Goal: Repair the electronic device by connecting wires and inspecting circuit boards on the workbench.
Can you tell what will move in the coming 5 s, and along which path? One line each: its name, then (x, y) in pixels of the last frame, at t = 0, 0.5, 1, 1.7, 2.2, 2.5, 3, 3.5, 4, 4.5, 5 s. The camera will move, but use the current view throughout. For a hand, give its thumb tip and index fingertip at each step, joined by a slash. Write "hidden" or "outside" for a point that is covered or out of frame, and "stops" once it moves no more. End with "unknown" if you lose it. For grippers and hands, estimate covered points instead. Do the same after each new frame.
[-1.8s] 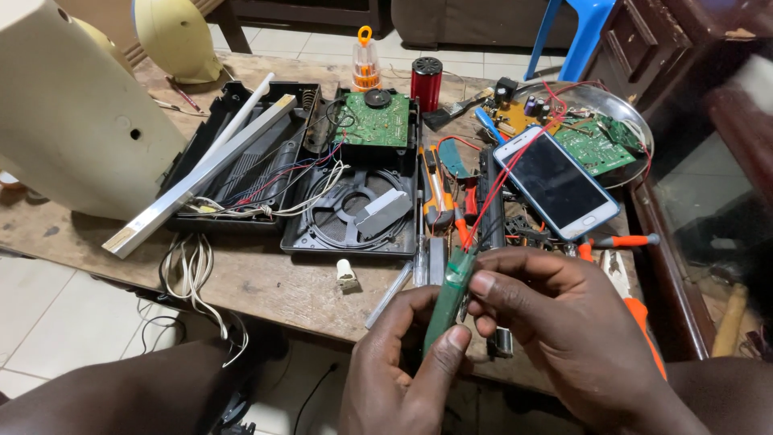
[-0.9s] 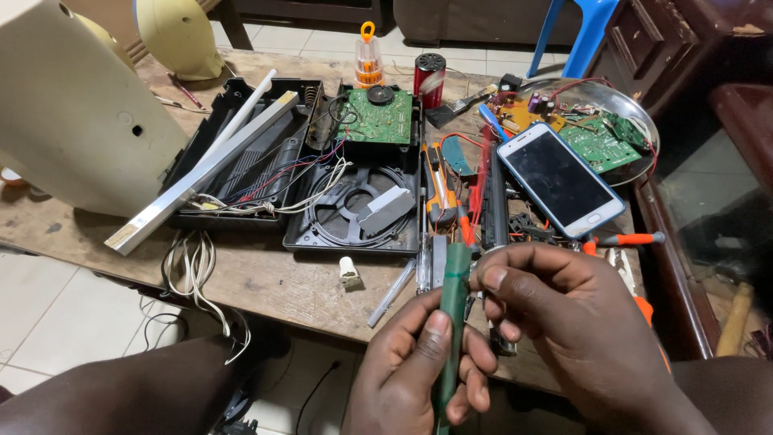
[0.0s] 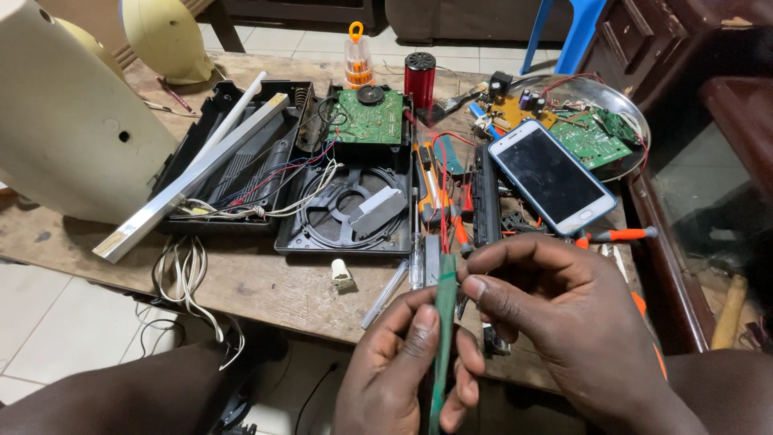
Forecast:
green-sleeved circuit board with red wires: (443, 338) (439, 342) (433, 342) (424, 346) (424, 345) (420, 332) (414, 333) (417, 314) (409, 316) (387, 313) (402, 322)
green tape strip: (448, 277) (443, 286) (438, 295) (430, 303) (434, 302) (420, 294) (411, 293) (430, 287) (421, 295) (403, 302) (431, 289)
left hand: (434, 313)/(462, 288) (428, 307)/(472, 297) (417, 306)/(446, 291) (408, 299)/(461, 309) (413, 300)/(442, 310) (417, 306)/(428, 291) (418, 308)/(421, 291) (429, 310)/(428, 277) (419, 312)/(420, 279) (400, 308)/(395, 253) (404, 307)/(423, 277)
right hand: (469, 284)/(468, 270) (470, 283)/(466, 271) (460, 291)/(458, 277) (463, 292)/(452, 282) (459, 299)/(448, 292) (433, 304)/(438, 301) (429, 306)/(426, 296) (452, 293)/(439, 270) (437, 300)/(437, 297) (423, 321)/(428, 318) (451, 297)/(455, 316)

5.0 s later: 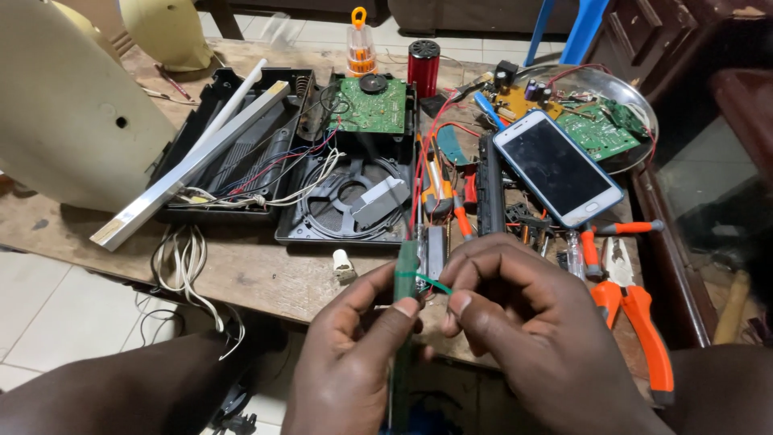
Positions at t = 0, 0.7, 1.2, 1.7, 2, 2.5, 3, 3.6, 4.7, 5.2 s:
green-sleeved circuit board with red wires: (402, 317) (371, 302) (384, 308) (379, 318) (385, 332) (387, 331) (377, 321) (389, 325) (425, 308) (424, 330)
green tape strip: (432, 283) (437, 305) (433, 302) (425, 302) (424, 299) hidden hidden hidden hidden hidden
green tape strip: hidden hidden hidden hidden (394, 392) (387, 371) (390, 361) (392, 369) hidden hidden
left hand: (405, 302)/(424, 271) (389, 279)/(389, 254) (424, 300)/(404, 262) (412, 293)/(400, 267) (416, 297)/(408, 275) (377, 271)/(404, 261) (375, 269)/(376, 266) (392, 277)/(406, 269) (428, 298)/(435, 292) (416, 295)/(442, 286)
right hand: (452, 292)/(457, 311) (446, 317)/(452, 318) (439, 306)/(446, 318) (439, 315)/(428, 276) (434, 302)/(424, 292) (443, 288)/(428, 271) (452, 291)/(426, 258) (429, 295)/(420, 283) (456, 291)/(452, 294) (458, 290)/(456, 297)

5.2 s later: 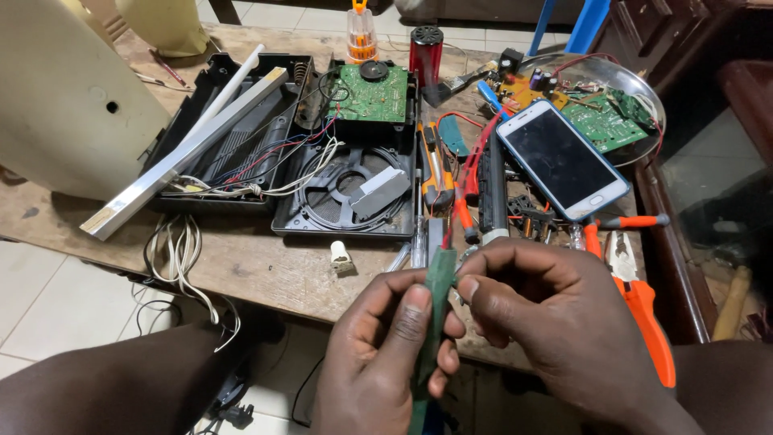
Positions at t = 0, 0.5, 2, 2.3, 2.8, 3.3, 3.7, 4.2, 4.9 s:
green-sleeved circuit board with red wires: (431, 326) (429, 314) (417, 326) (421, 322) (427, 310) (434, 312) (429, 312) (437, 317) (431, 306)
left hand: (424, 291)/(449, 282) (454, 308)/(450, 284) (401, 287)/(423, 258) (415, 290)/(429, 252) (433, 297)/(440, 251) (442, 302)/(456, 262) (437, 297)/(442, 256) (449, 308)/(457, 269) (443, 304)/(440, 256)
right hand: (466, 286)/(464, 293) (467, 284)/(469, 295) (471, 268)/(452, 272) (463, 282)/(448, 269) (452, 290)/(457, 268) (457, 295)/(469, 283) (453, 291)/(459, 272) (461, 298)/(472, 287) (459, 299)/(449, 292)

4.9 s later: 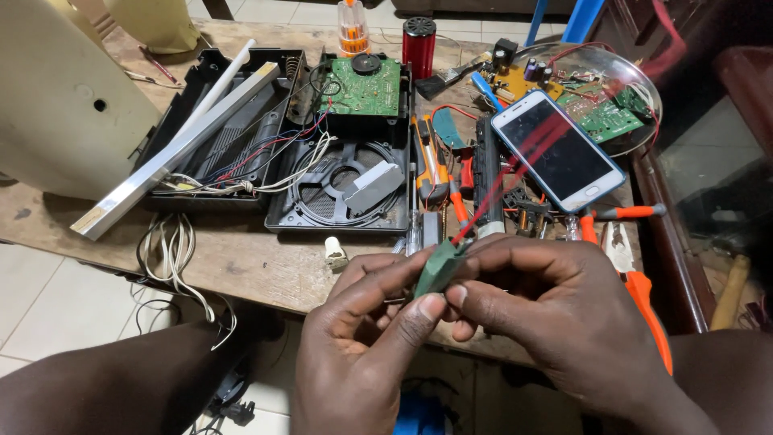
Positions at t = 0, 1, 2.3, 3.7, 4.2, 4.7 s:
green-sleeved circuit board with red wires: (423, 302) (419, 308) (408, 316) (368, 330) (357, 328) (351, 327)
green tape strip: hidden hidden (431, 303) (468, 322) (477, 320) hidden
green tape strip: hidden hidden (414, 350) (394, 371) (402, 376) (411, 392)
left hand: (435, 299)/(432, 251) (426, 294)/(430, 248) (392, 277)/(416, 241) (329, 246)/(388, 229) (308, 240)/(393, 222) (304, 243)/(356, 250)
right hand: (452, 294)/(442, 287) (450, 294)/(443, 287) (447, 309)/(447, 316) (479, 318)/(469, 322) (490, 319)/(477, 315) (438, 333)/(441, 337)

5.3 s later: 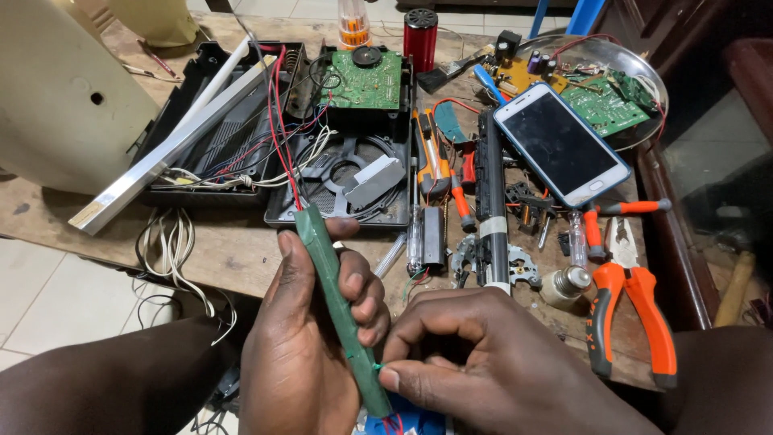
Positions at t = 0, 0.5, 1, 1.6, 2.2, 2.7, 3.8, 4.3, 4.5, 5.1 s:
green-sleeved circuit board with red wires: (343, 311) (343, 317) (336, 320) (319, 336) (287, 328) (324, 293) (393, 290) (402, 291) stops
green tape strip: (377, 367) (380, 372) (383, 368) hidden hidden (449, 250) hidden hidden hidden hidden
left hand: (284, 233)/(350, 228) (290, 234)/(360, 226) (278, 238)/(345, 234) (243, 238)/(305, 293) (180, 246)/(259, 284) (247, 239)/(309, 234) (374, 266)/(353, 229) (400, 280)/(358, 230) (394, 282)/(348, 227) (400, 288)/(354, 235)
right hand: (378, 374)/(386, 376) (390, 370)/(399, 374) (401, 368)/(402, 376) (402, 362)/(407, 363) outside (462, 259)/(454, 242) (411, 305)/(404, 294) (418, 290)/(411, 284) (419, 293)/(403, 287) (422, 311)/(411, 277)

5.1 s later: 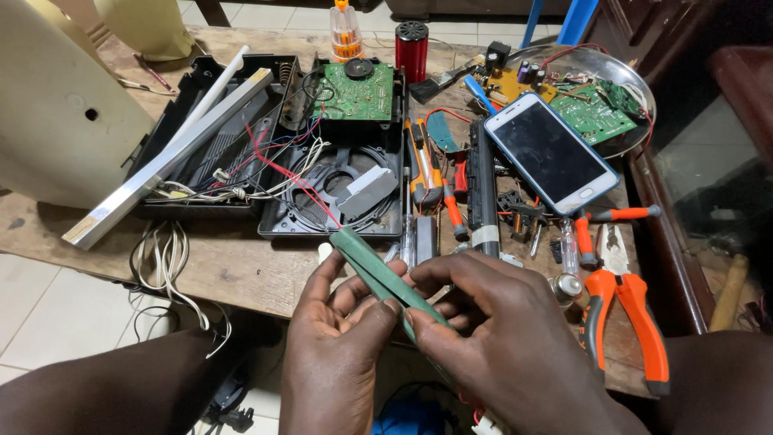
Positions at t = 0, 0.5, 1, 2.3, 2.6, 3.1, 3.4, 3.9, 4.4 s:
green-sleeved circuit board with red wires: (397, 302) (392, 304) (394, 303) (398, 294) (402, 297) (404, 297) (395, 291) stops
left hand: (396, 296)/(350, 244) (394, 294)/(359, 245) (397, 297)/(386, 239) (401, 308)/(390, 241) (405, 307)/(392, 243) (407, 304)/(393, 243) (402, 303)/(375, 246) (397, 294)/(373, 246) (397, 293)/(368, 243)
right hand: (417, 318)/(406, 285) (411, 328)/(393, 285) (413, 300)/(400, 286) (416, 325)/(412, 299) (416, 323)/(419, 302) (419, 316)/(429, 301) (417, 314)/(435, 307) (415, 310)/(425, 297) (430, 321)/(442, 313)

